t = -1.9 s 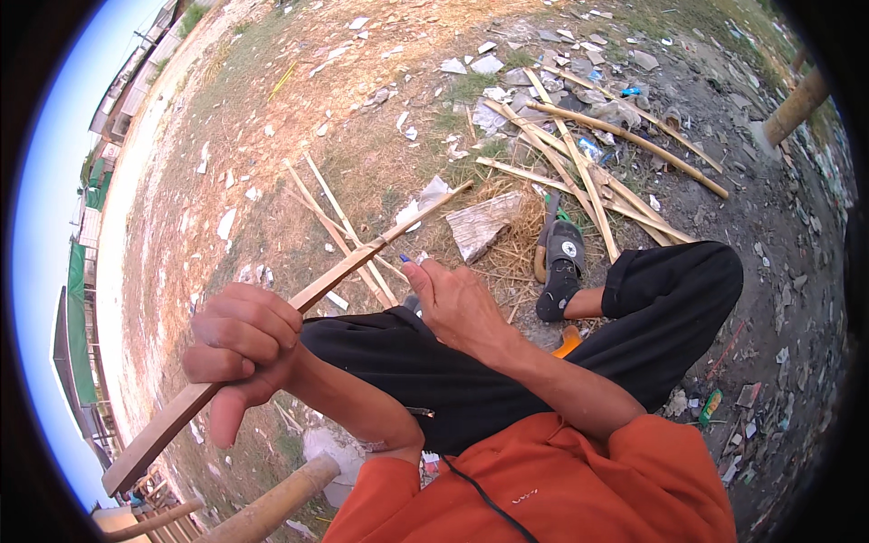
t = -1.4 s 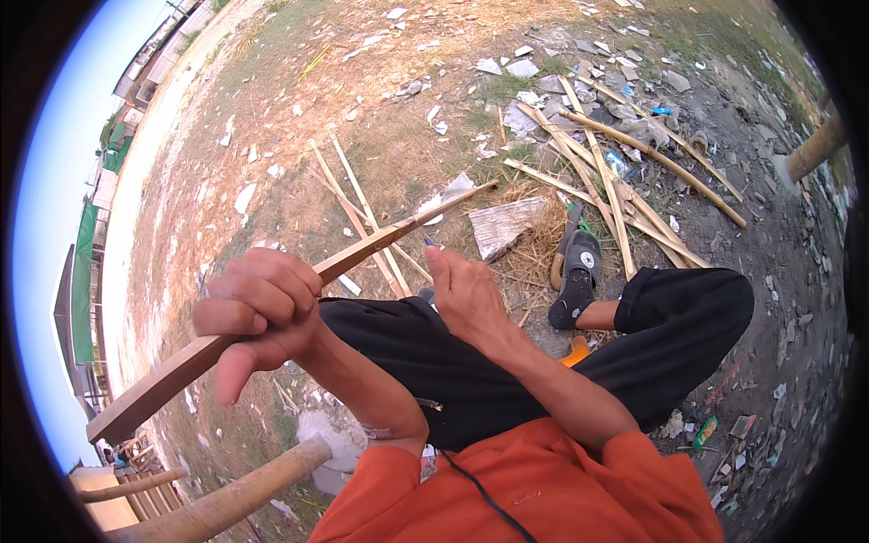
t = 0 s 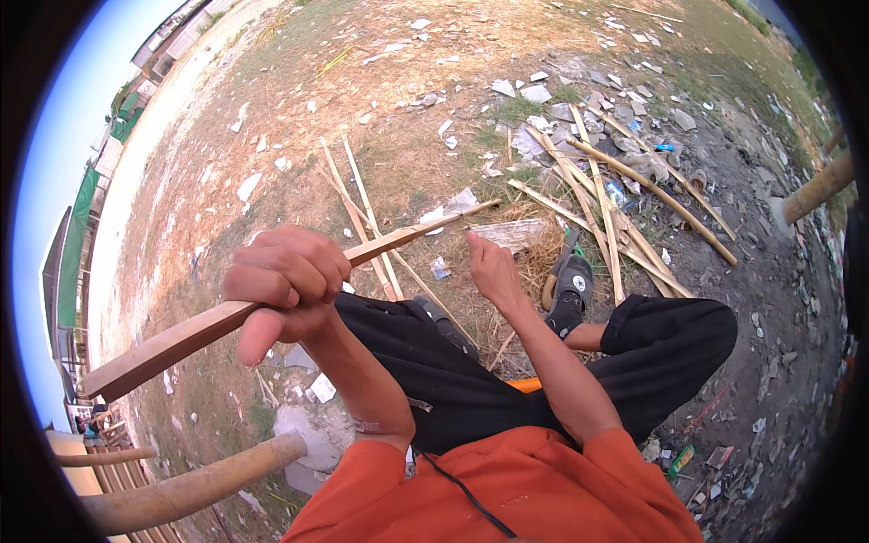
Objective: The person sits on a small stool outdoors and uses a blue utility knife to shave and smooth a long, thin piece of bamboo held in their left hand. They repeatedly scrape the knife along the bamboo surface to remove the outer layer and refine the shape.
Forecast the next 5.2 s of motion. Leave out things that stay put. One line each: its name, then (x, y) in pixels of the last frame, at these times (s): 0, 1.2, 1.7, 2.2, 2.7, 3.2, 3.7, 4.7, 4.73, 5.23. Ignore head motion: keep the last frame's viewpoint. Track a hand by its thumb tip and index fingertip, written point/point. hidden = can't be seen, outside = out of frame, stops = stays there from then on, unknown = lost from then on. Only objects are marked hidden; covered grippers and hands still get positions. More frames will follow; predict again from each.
long bamboo strip: (356, 255) (371, 245) (350, 250) (389, 252) (420, 245) (382, 252) (358, 241) (378, 242) (379, 243) (393, 241)
blue utility knife: (468, 229) (492, 224) (534, 178) (440, 266) (480, 244) (482, 252) (457, 258) (442, 242) (448, 241) (463, 230)
left hand: (247, 373)/(286, 301) (218, 382)/(259, 307) (205, 359)/(249, 299) (278, 423)/(298, 333) (345, 427)/(346, 350) (251, 407)/(278, 320) (214, 370)/(252, 304) (250, 390)/(287, 300) (252, 389)/(289, 298) (287, 411)/(315, 305)
right hand: (468, 236)/(467, 254) (487, 229)/(503, 239) (531, 186)/(542, 198) (452, 268)/(459, 281) (481, 250)/(483, 269) (487, 252)/(490, 272) (457, 264)/(455, 287) (450, 249)/(453, 272) (455, 247)/(458, 269) (469, 242)/(472, 263)

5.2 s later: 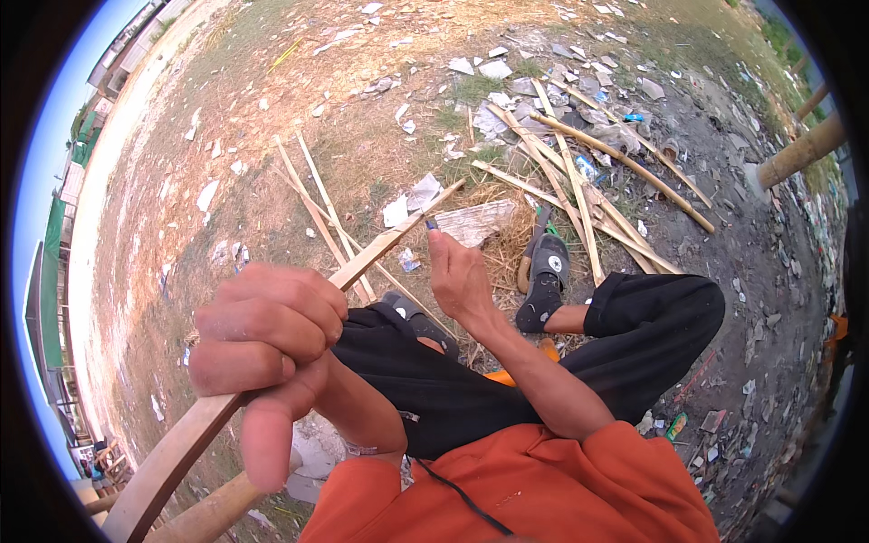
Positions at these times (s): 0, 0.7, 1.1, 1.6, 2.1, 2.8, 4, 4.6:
long bamboo strip: (348, 274) (326, 268) (329, 276) (344, 266) (338, 267) (333, 280) (343, 280) (358, 276)
blue utility knife: (430, 224) (426, 227) (431, 224) (457, 214) (520, 217) (418, 258) (432, 238) (453, 235)
left hand: (264, 492)/(267, 366) (210, 455)/(228, 344) (227, 466)/(238, 350) (248, 484)/(250, 363) (245, 481)/(252, 357) (245, 490)/(255, 377) (261, 495)/(262, 378) (274, 507)/(278, 382)
right hand: (438, 237)/(443, 259) (427, 237)/(435, 253) (434, 232)/(438, 249) (458, 217)/(461, 238) (506, 217)/(521, 229) (431, 260)/(437, 288) (437, 246)/(443, 271) (454, 241)/(457, 266)

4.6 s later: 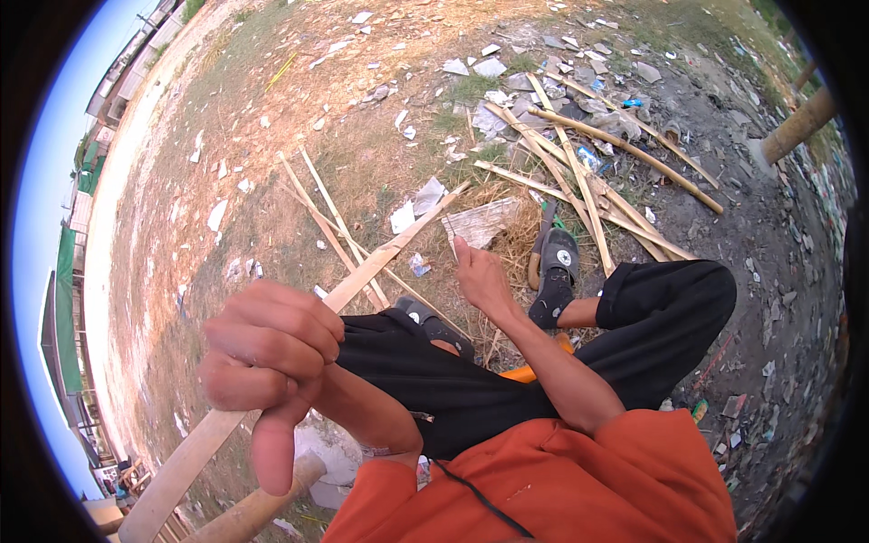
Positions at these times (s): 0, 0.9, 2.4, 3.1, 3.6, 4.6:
long bamboo strip: (348, 288) (332, 283) (318, 287) (321, 303) (333, 326) (354, 278)
blue utility knife: (455, 238) (437, 240) (422, 231) (418, 219) (427, 209) (439, 242)
left hand: (281, 500)/(281, 387) (256, 473)/(263, 357) (219, 432)/(243, 324) (230, 424)/(259, 316) (231, 421)/(278, 322) (257, 477)/(271, 364)
right hand: (456, 243)/(462, 267) (438, 250)/(444, 271) (423, 236)/(432, 254) (424, 223)/(437, 246) (440, 220)/(453, 243) (442, 249)/(442, 275)

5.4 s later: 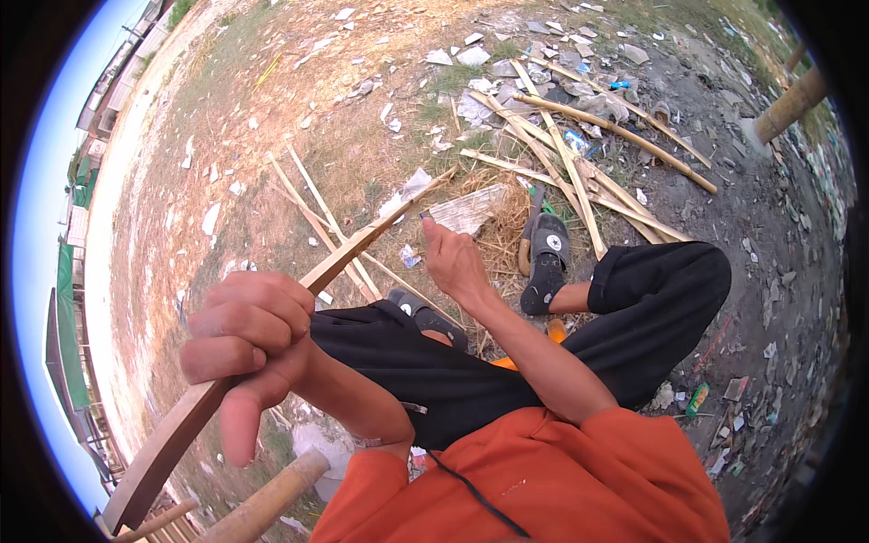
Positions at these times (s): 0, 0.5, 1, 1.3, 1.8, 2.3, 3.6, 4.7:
long bamboo strip: (324, 271) (313, 265) (318, 272) (322, 273) (307, 281) (309, 276) (294, 272) (294, 287)
blue utility knife: (425, 214) (453, 200) (406, 225) (408, 237) (403, 232) (429, 214) (430, 197) (391, 250)
left hand: (230, 465)/(242, 355) (234, 465)/(239, 355) (236, 467)/(244, 356) (240, 472)/(247, 363) (238, 476)/(240, 370) (230, 469)/(236, 366) (208, 460)/(213, 359) (226, 463)/(232, 366)
right hand: (442, 220)/(446, 242) (455, 204)/(470, 219) (420, 226)/(434, 265) (422, 244)/(429, 265) (415, 235)/(423, 260) (431, 222)/(440, 247) (437, 202)/(445, 219) (400, 253)/(415, 280)

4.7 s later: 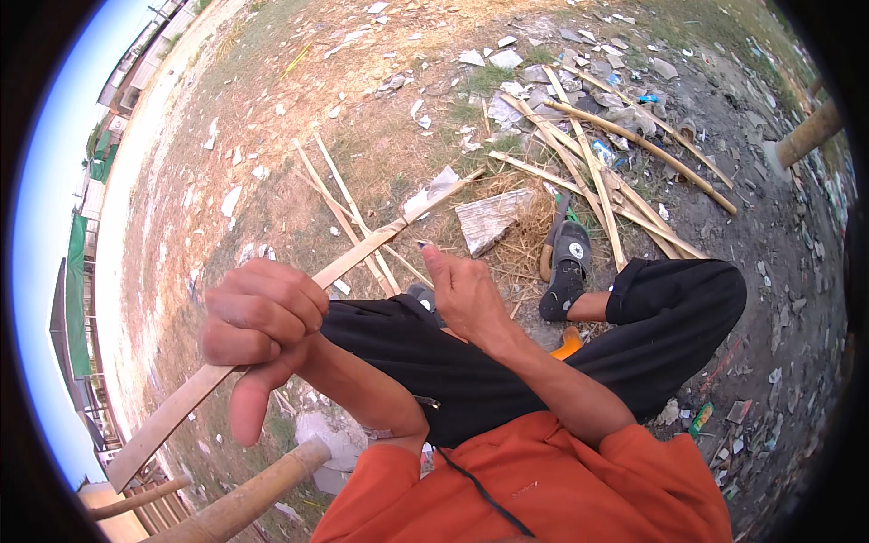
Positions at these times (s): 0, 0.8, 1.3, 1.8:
blue utility knife: (422, 244) (427, 238) (449, 233) (441, 213)
left hand: (244, 448)/(260, 348) (258, 459)/(269, 352) (258, 462)/(272, 354) (240, 445)/(255, 342)
right hand: (432, 248)/(442, 275) (440, 244)/(451, 266) (453, 236)/(458, 260) (448, 224)/(456, 243)

